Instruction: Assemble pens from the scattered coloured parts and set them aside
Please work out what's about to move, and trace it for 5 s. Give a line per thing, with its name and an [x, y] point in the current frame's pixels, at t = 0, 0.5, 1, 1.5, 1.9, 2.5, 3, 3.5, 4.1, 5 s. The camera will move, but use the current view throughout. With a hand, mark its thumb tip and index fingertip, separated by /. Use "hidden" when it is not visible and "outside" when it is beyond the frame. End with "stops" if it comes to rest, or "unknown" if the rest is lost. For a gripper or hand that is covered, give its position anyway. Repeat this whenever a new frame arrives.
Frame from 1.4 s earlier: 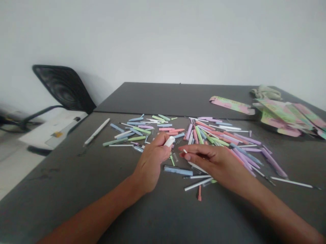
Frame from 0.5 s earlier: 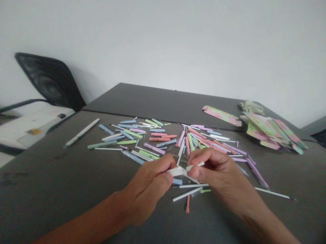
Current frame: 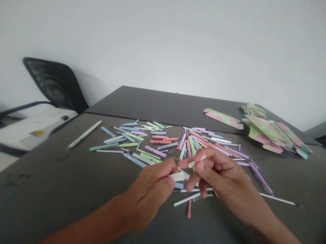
white pen barrel: [176, 177] [172, 171] [168, 177] [166, 172] [166, 173] [184, 186] [183, 190] [181, 190] [183, 186] [150, 152]
small white pen plunger: [197, 161] [188, 167] [191, 178] [202, 183] [202, 188] [205, 168] [200, 176] [197, 180] [196, 178] hidden
left hand: [174, 176]/[171, 190] [177, 174]/[169, 185] [193, 185]/[181, 195] [190, 181]/[190, 192] [189, 182]/[189, 194] [187, 181]/[180, 204] [188, 183]/[175, 204] [188, 182]/[173, 207] [189, 180]/[177, 200] [156, 144]/[153, 163]
right hand: [192, 161]/[186, 166] [190, 170]/[179, 160] [190, 183]/[197, 182] [195, 190]/[191, 178] [197, 191]/[191, 178] [205, 166]/[194, 157] [195, 179]/[192, 167] [192, 184]/[189, 173] [194, 180]/[189, 176] [184, 166]/[180, 165]

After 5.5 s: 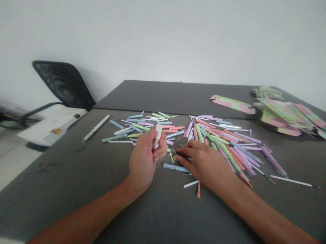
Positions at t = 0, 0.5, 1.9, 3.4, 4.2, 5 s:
white pen barrel: [157, 136] [160, 138] [190, 163] [193, 167] [156, 127] [152, 125]
small clear pen mechanism piece: [174, 153] [175, 148] [197, 156] [206, 163] hidden hidden
left hand: [163, 126]/[161, 146] [165, 129]/[163, 147] [191, 158]/[184, 175] [191, 162]/[189, 182] [156, 112]/[161, 126] [147, 113]/[159, 124]
right hand: [177, 156]/[177, 155] [182, 151]/[181, 154] [198, 155]/[188, 152] [210, 166]/[196, 146] [188, 157]/[184, 151] [199, 152]/[200, 156]

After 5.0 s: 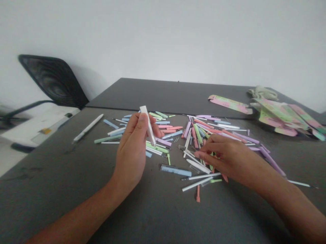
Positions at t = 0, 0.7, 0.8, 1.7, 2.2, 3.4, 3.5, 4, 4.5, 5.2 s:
white pen barrel: [148, 125] [158, 134] [162, 135] [166, 138] [163, 136] [185, 149] [181, 145] [198, 160] [203, 166] [201, 166]
short white pen insert: hidden hidden hidden hidden [197, 145] [212, 138] [209, 139] [214, 140] [218, 154] [210, 159]
left hand: [143, 112]/[156, 124] [157, 119]/[166, 135] [158, 121]/[168, 139] [167, 122]/[175, 137] [163, 119]/[171, 134] [182, 149]/[189, 165] [178, 146]/[185, 160] [196, 163]/[197, 181] [205, 169]/[210, 187] [203, 169]/[206, 189]
right hand: [198, 153]/[199, 158] [191, 153]/[190, 158] [190, 154]/[189, 157] [207, 140]/[202, 132] [200, 148]/[192, 145] [208, 147]/[208, 147] [206, 147]/[204, 148] [218, 133]/[207, 135] [224, 152]/[221, 151] [208, 163]/[203, 157]

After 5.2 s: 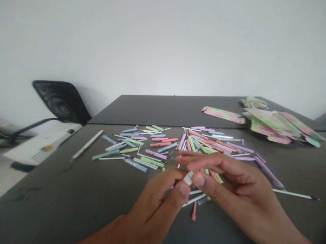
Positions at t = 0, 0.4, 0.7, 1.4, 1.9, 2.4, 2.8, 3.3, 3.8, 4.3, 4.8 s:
white pen barrel: [187, 180] [188, 180] [185, 174] [146, 139] [150, 143] [157, 152] [157, 153] [157, 146] [152, 146] [155, 147] [162, 155]
white ink refill: [184, 175] [184, 175] [184, 175] [184, 175] [184, 175] [184, 175] [184, 175] [184, 175] [184, 175] [180, 175] [184, 166]
white tapered pen grip section: [194, 182] [194, 182] [194, 182] [194, 182] [194, 182] [194, 182] [194, 182] [193, 182] [193, 187] stops
left hand: [189, 183]/[193, 204] [187, 184]/[196, 194] [183, 178]/[191, 186] [148, 131]/[159, 131] [147, 130]/[162, 134] [155, 137]/[172, 141] [156, 142]/[173, 150] [158, 152]/[171, 150] [154, 145]/[162, 140] [157, 147]/[165, 143] [163, 152]/[172, 153]
right hand: [191, 177]/[185, 172] [200, 181]/[188, 171] [211, 170]/[208, 153] [190, 168]/[187, 165] [188, 172]/[185, 168] [188, 177]/[186, 172] [190, 178]/[190, 175] [199, 183]/[201, 183] [202, 188]/[204, 190] [185, 177]/[186, 180] [190, 171]/[190, 174]

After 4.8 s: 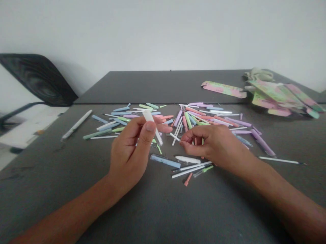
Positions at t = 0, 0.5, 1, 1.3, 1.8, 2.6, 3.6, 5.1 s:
white pen barrel: [153, 127] [185, 158] [187, 159] [182, 155] [180, 151] [161, 129] [153, 123] [134, 105]
white ink refill: [179, 140] hidden [217, 135] [198, 142] [185, 136] [154, 99] [140, 85] [116, 66]
clear pen clip: hidden hidden hidden hidden hidden [194, 173] [183, 160] [183, 160]
left hand: [153, 122]/[164, 125] [182, 164]/[194, 169] [183, 166]/[189, 179] [181, 162]/[193, 161] [180, 156]/[189, 161] [162, 131]/[174, 131] [154, 122]/[164, 122] [135, 101]/[148, 107]
right hand: [185, 144]/[184, 148] [225, 111]/[226, 123] [196, 145]/[203, 151] [193, 148]/[195, 153] [188, 146]/[182, 128] [195, 167]/[191, 171] [186, 154]/[183, 156] [167, 127]/[166, 125]

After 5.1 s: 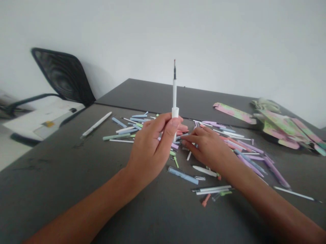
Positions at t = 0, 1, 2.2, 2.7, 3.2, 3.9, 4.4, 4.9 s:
white pen barrel: [175, 121] [176, 121] [214, 179] [216, 183] [216, 185] stops
white ink refill: [175, 89] [176, 93] [223, 167] [226, 171] [226, 174] [228, 175] stops
small metal spring: hidden hidden [255, 151] [276, 157] [275, 156] [284, 156] [282, 159] [283, 161]
left hand: [180, 119]/[185, 124] [180, 120]/[184, 126] [213, 184]/[219, 196] [214, 187]/[223, 201] [214, 189]/[225, 203] stops
right hand: [185, 141]/[182, 139] [183, 141]/[184, 143] [264, 144]/[247, 158] [287, 151]/[264, 155] [289, 152]/[262, 153] [295, 150]/[266, 154] [292, 152]/[271, 165] [281, 155]/[272, 158]

